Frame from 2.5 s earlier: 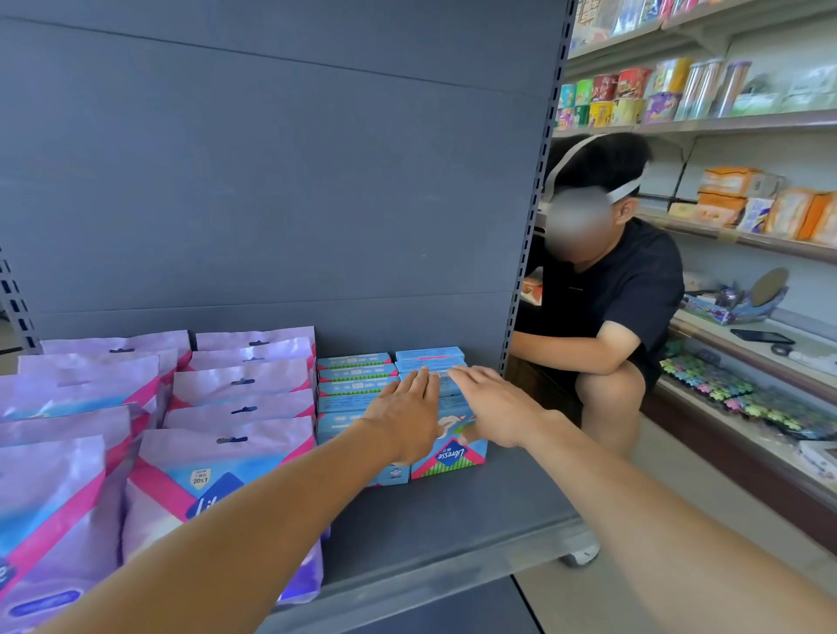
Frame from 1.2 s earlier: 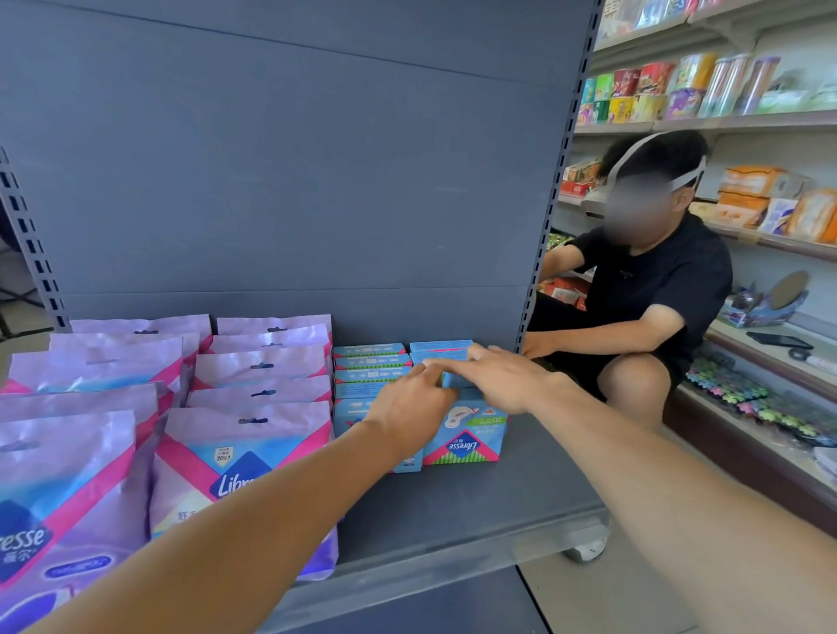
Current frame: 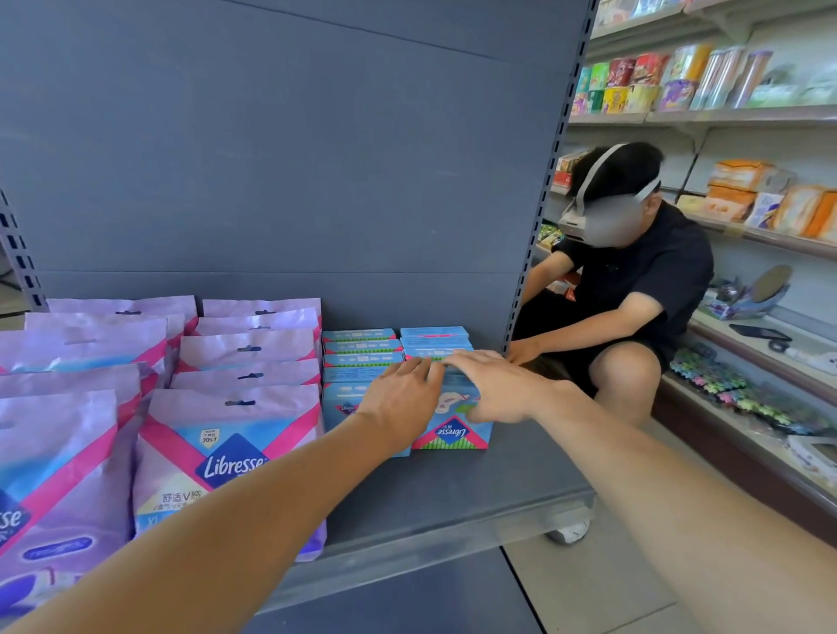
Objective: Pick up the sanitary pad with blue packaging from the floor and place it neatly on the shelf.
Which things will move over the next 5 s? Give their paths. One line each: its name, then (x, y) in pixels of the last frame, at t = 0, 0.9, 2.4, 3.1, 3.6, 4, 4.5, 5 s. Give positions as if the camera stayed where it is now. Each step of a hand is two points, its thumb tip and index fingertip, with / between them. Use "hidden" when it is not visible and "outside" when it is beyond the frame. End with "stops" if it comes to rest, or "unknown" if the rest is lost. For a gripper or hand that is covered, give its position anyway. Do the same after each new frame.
blue sanitary pad pack with pink label: hidden hidden outside outside outside outside (458, 495) (431, 456)
blue sanitary pad pack: hidden hidden hidden hidden outside outside (360, 479) (366, 443)
left hand: (429, 391)/(436, 356) (414, 439)/(419, 351) outside outside outside outside (333, 430)/(381, 393) (351, 414)/(375, 384)
right hand: (464, 412)/(443, 361) (457, 429)/(448, 352) outside outside outside outside (475, 472)/(488, 404) (454, 442)/(454, 410)

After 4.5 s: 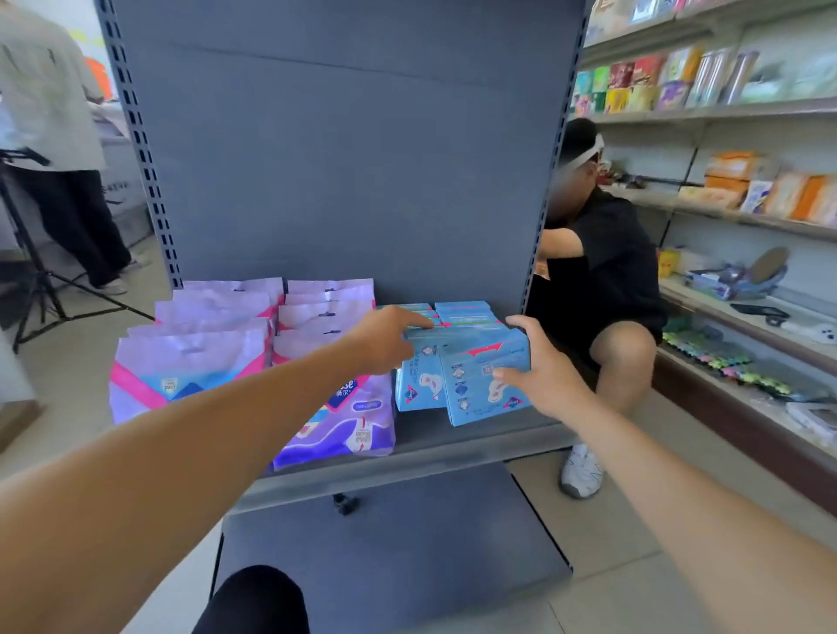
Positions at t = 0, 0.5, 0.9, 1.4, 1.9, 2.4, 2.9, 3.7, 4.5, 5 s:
blue sanitary pad pack with pink label: (487, 376) (463, 376) (463, 379) (463, 382) (455, 384) (432, 390) (426, 392) (426, 383) stops
blue sanitary pad pack: (421, 375) (415, 369) (416, 371) (453, 330) (448, 345) hidden hidden hidden hidden hidden
left hand: (403, 342)/(431, 322) (405, 348)/(420, 328) (405, 342)/(413, 331) (422, 350)/(413, 328) (427, 358)/(430, 335) (427, 371)/(431, 338) (420, 371)/(423, 339) (543, 493)/(535, 433) outside outside
right hand: (497, 369)/(504, 326) (480, 368)/(478, 344) (482, 367)/(480, 346) (474, 366)/(480, 319) (466, 368)/(466, 334) (446, 375)/(454, 336) (440, 374)/(444, 340) (587, 500)/(587, 459) outside outside

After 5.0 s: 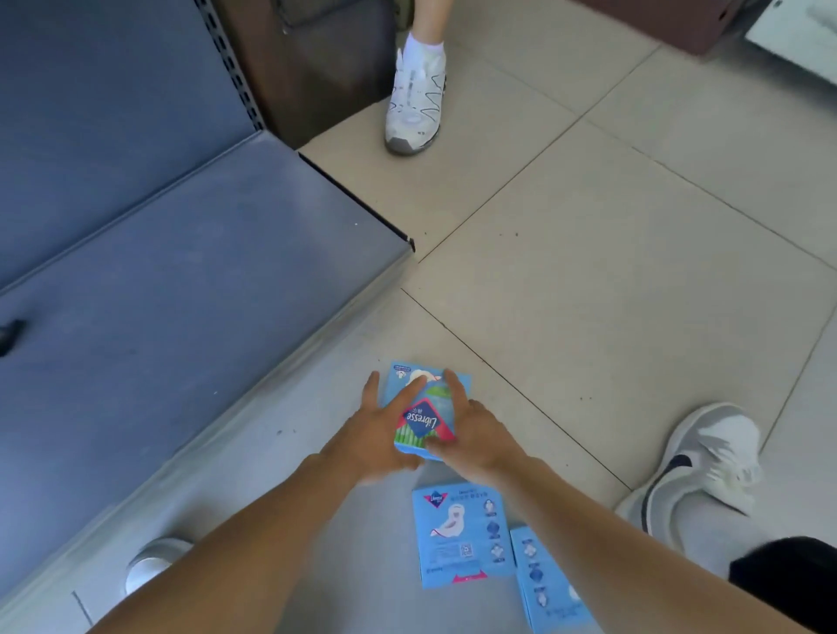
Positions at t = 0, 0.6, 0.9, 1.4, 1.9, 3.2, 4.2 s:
stack of blue and green pad packs: (425, 412) (434, 375) (422, 358) hidden hidden hidden hidden
left hand: (424, 465)/(422, 373) (441, 433)/(422, 332) (421, 443)/(397, 217) unknown
right hand: (426, 436)/(447, 365) (439, 392)/(462, 316) (422, 398)/(481, 231) unknown

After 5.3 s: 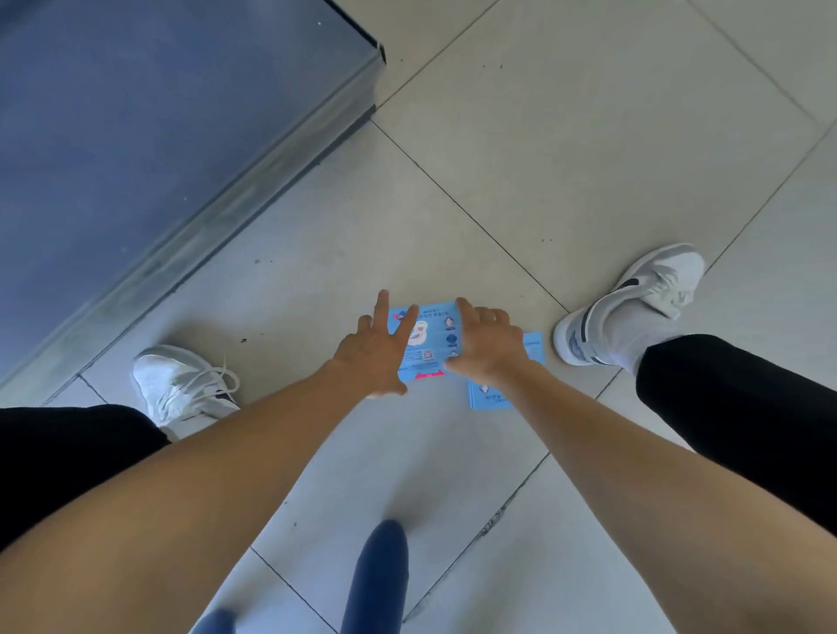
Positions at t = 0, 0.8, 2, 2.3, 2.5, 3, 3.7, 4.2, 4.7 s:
blue Libresse pad pack: (425, 340) (412, 353) hidden hidden hidden hidden hidden hidden hidden
blue Libresse pad pack: (504, 379) (499, 376) outside outside outside hidden hidden hidden hidden
left hand: (404, 390)/(411, 301) (396, 347)/(391, 331) outside outside outside unknown
right hand: (451, 362)/(462, 303) (499, 362)/(515, 340) outside outside outside unknown

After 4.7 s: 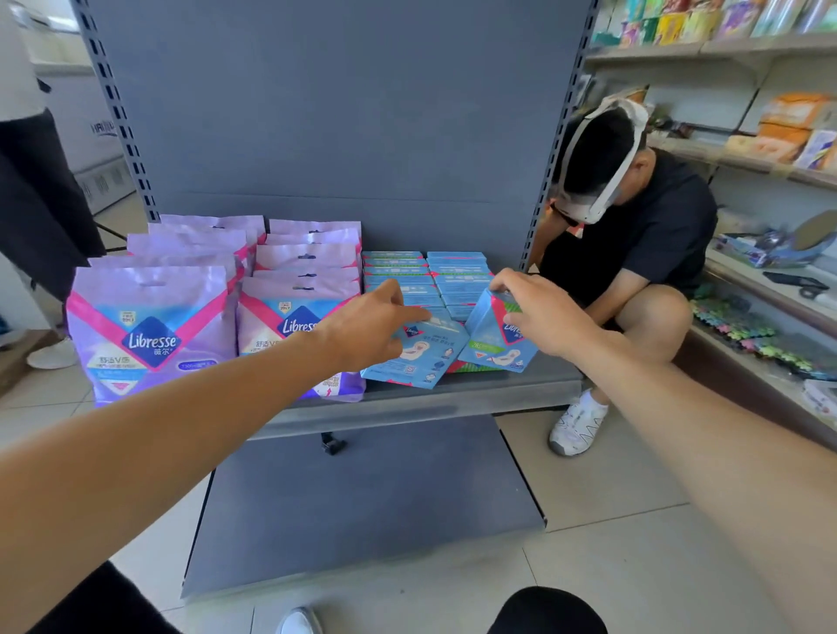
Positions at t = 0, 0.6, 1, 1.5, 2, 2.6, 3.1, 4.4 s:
blue Libresse pad pack: (418, 353) (406, 352) (407, 359) (419, 371) (403, 366) (400, 388) (401, 387) (419, 358)
blue Libresse pad pack: (498, 333) (476, 353) (476, 357) (496, 355) stops
left hand: (398, 336)/(428, 309) (385, 334)/(414, 303) (384, 341)/(406, 307) (393, 367)/(419, 323) (370, 375)/(361, 345) (376, 379)/(393, 374) (401, 358)/(392, 328) (430, 355)/(430, 302)
right hand: (507, 317)/(498, 292) (475, 333)/(461, 314) (482, 346)/(473, 322) (470, 393)/(470, 347) (492, 420)/(481, 371) (472, 419)/(456, 377) (475, 426)/(459, 382) (475, 432)/(460, 382)

